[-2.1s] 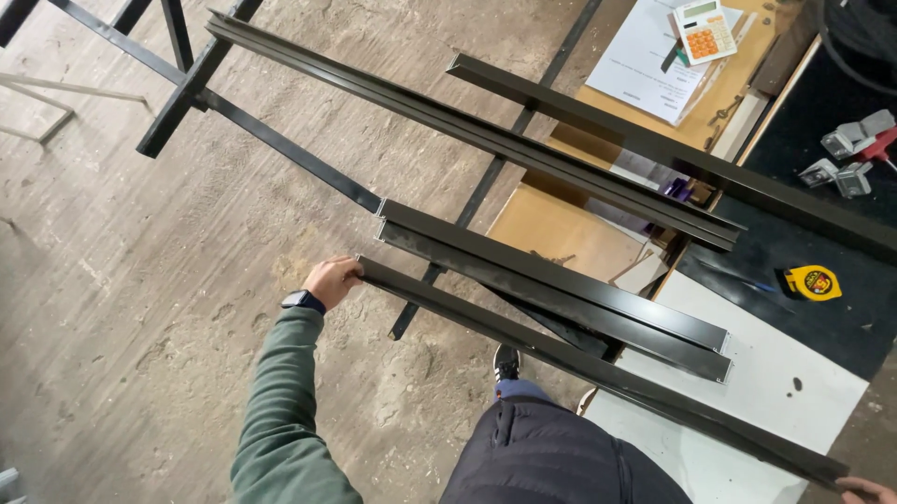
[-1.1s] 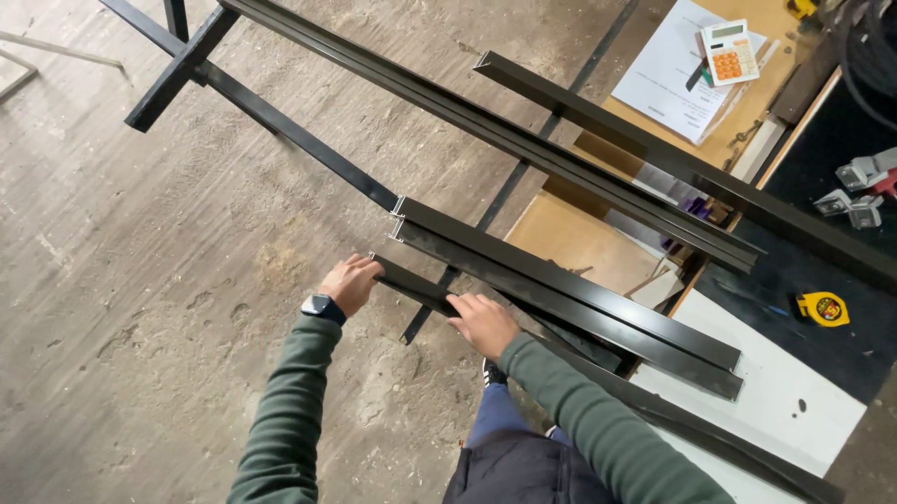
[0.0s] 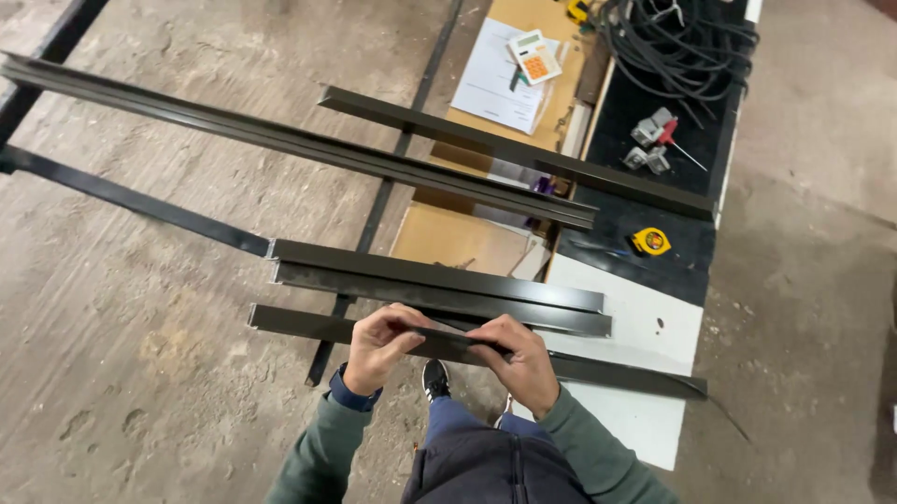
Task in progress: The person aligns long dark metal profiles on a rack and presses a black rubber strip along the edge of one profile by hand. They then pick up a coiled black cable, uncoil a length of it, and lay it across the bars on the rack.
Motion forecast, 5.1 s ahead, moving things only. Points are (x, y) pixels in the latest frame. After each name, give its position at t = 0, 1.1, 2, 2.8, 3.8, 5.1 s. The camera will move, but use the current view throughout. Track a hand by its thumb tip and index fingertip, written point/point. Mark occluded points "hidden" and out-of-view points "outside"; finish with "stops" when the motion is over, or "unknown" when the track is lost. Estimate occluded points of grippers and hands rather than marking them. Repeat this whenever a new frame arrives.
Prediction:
long dark metal profile: (474, 351) (542, 356) (529, 341) (528, 342) (527, 341) (509, 347)
black rubber strip: (561, 358) outside (717, 402) (717, 388) (695, 384) (673, 392)
left hand: (420, 339)/(417, 327) (717, 406)/(715, 390) (703, 405)/(703, 396) (702, 403)/(699, 395) (699, 402)/(695, 396) (687, 401)/(685, 390)
right hand: (473, 354)/(471, 338) outside (728, 407)/(721, 399) (707, 402)/(705, 396) stops

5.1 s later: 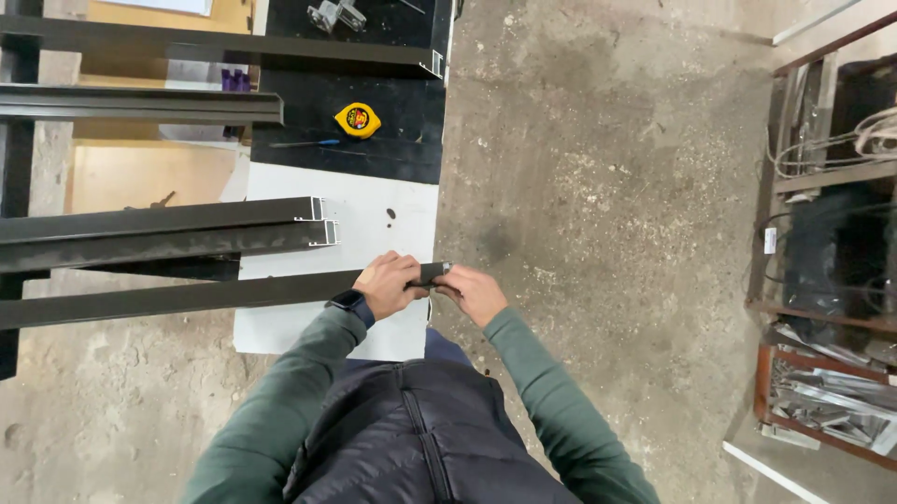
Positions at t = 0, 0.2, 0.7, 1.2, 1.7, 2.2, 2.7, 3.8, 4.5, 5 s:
long dark metal profile: (161, 300) (161, 296) (156, 309) (163, 317) (164, 317) (166, 318) (185, 323) (168, 312) stops
black rubber strip: (437, 286) (465, 291) (457, 293) (461, 292) (457, 291) (454, 290) (467, 295) (465, 289) (453, 292) (454, 291)
left hand: (424, 295)/(423, 283) (431, 297)/(423, 285) (436, 299)/(434, 288) (428, 302)/(439, 290) (433, 299)/(417, 289) (431, 298)/(429, 291) (420, 300)/(413, 288) (433, 302)/(441, 292) (430, 303)/(447, 286) (429, 303)/(448, 284)
right hand: (442, 293)/(443, 281) (465, 293)/(469, 279) (463, 298)/(465, 288) (455, 304)/(454, 268) (453, 295)/(456, 271) (451, 296)/(456, 272) (469, 304)/(468, 276) (470, 299)/(470, 288) (459, 296)/(459, 288) (462, 297)/(463, 289)

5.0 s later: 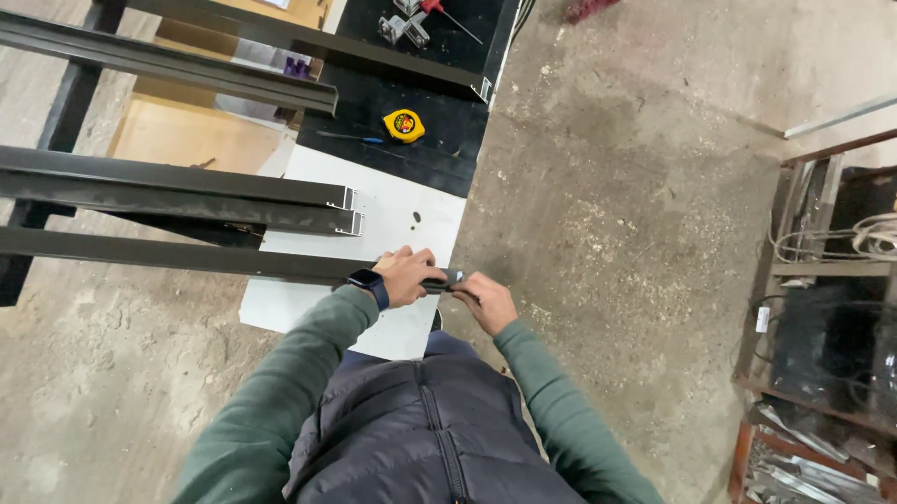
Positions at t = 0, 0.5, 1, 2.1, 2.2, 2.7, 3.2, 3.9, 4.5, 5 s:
black rubber strip: (448, 290) (455, 291) (442, 291) (449, 294) (451, 293) (445, 294) (444, 291) (441, 299) stops
left hand: (422, 297)/(443, 282) (423, 299)/(443, 285) (422, 299)/(439, 284) (420, 299)/(439, 287) (419, 299)/(440, 287) (419, 306)/(434, 296) (421, 298)/(428, 290) (421, 305)/(423, 291) (423, 298)/(402, 287) (422, 298)/(428, 285)
right hand: (455, 296)/(457, 289) (465, 293)/(466, 285) (449, 296)/(452, 288) (456, 302)/(456, 294) (456, 299)/(456, 291) (448, 304)/(449, 289) (439, 298)/(451, 282) (434, 300)/(440, 274) stops

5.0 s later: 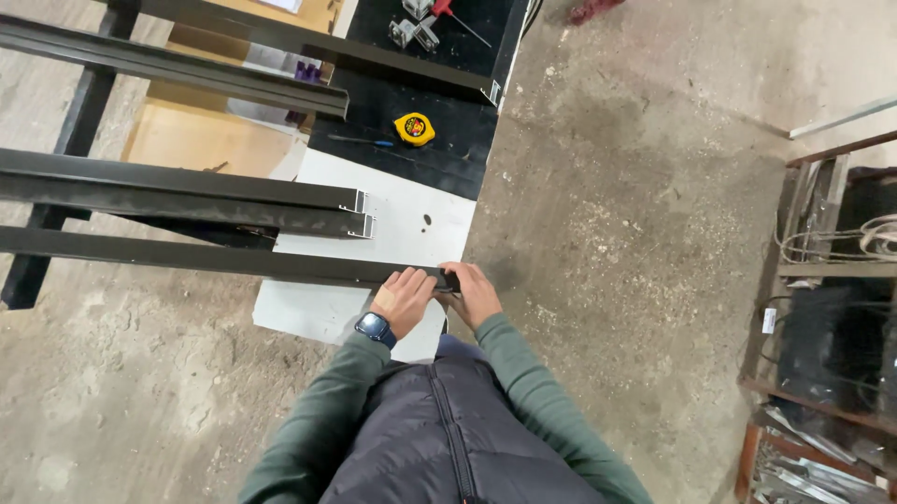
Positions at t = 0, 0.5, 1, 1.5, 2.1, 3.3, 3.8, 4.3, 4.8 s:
left hand: (428, 294)/(433, 281) (432, 296)/(434, 284) (428, 289)/(407, 277) (426, 293)/(430, 287) (430, 297)/(436, 289) (428, 295)/(422, 286) (428, 303)/(436, 292) (431, 296)/(409, 284) (425, 296)/(425, 291)

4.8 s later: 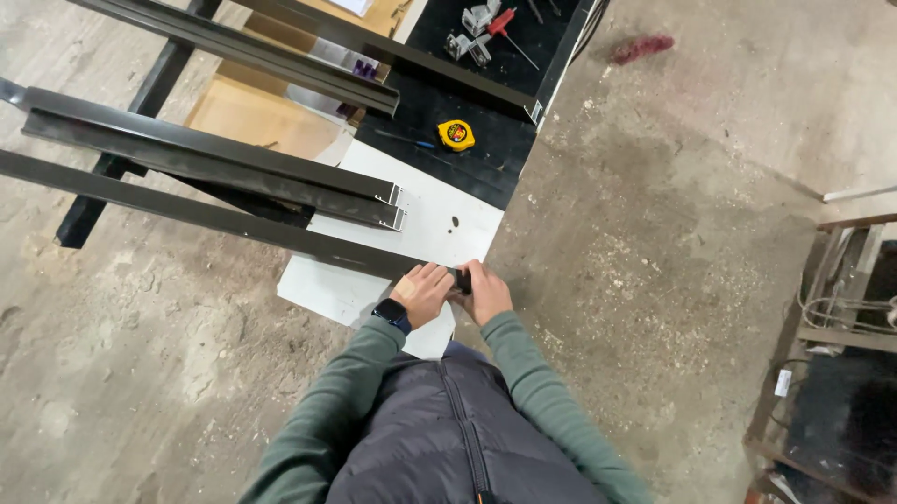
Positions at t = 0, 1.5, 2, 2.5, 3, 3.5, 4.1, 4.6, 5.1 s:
long dark metal profile: (230, 221) (228, 224) (225, 226) (227, 229) (271, 233) (273, 230) (230, 215) (173, 223) (183, 201)
black rubber strip: (457, 291) (448, 288) (457, 291) (454, 290) (441, 289) (385, 273) (313, 244) (320, 270) (360, 271)
left hand: (443, 291)/(444, 285) (447, 291)/(429, 279) (439, 290)/(443, 283) (447, 291)/(443, 286) (414, 287)/(409, 275) (206, 239)/(205, 222) (57, 193)/(34, 180) (162, 227)/(160, 204) (298, 254)/(303, 222)
right hand: (448, 294)/(465, 270) (448, 291)/(462, 267) (451, 290)/(464, 269) (454, 293)/(465, 269) (478, 283)/(474, 279) (493, 295)/(489, 289) (442, 279)/(448, 273) (445, 289)/(447, 281) (443, 294)/(443, 287)

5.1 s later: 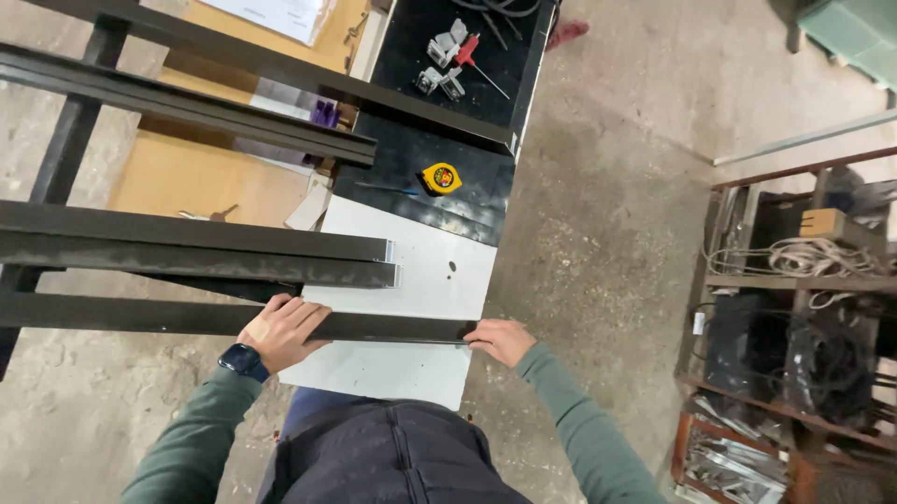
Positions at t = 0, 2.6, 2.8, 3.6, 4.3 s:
long dark metal profile: (189, 316) (106, 181) (148, 178) (141, 183) (141, 183)
short dark metal profile: (175, 260) (175, 260) (175, 260) (178, 284) (115, 293)
black rubber strip: hidden hidden hidden (429, 399) (387, 349)
left hand: (329, 341)/(328, 306) (172, 216)/(185, 172) (205, 208)/(219, 168) (225, 333)/(244, 305) (350, 335)/(358, 326)

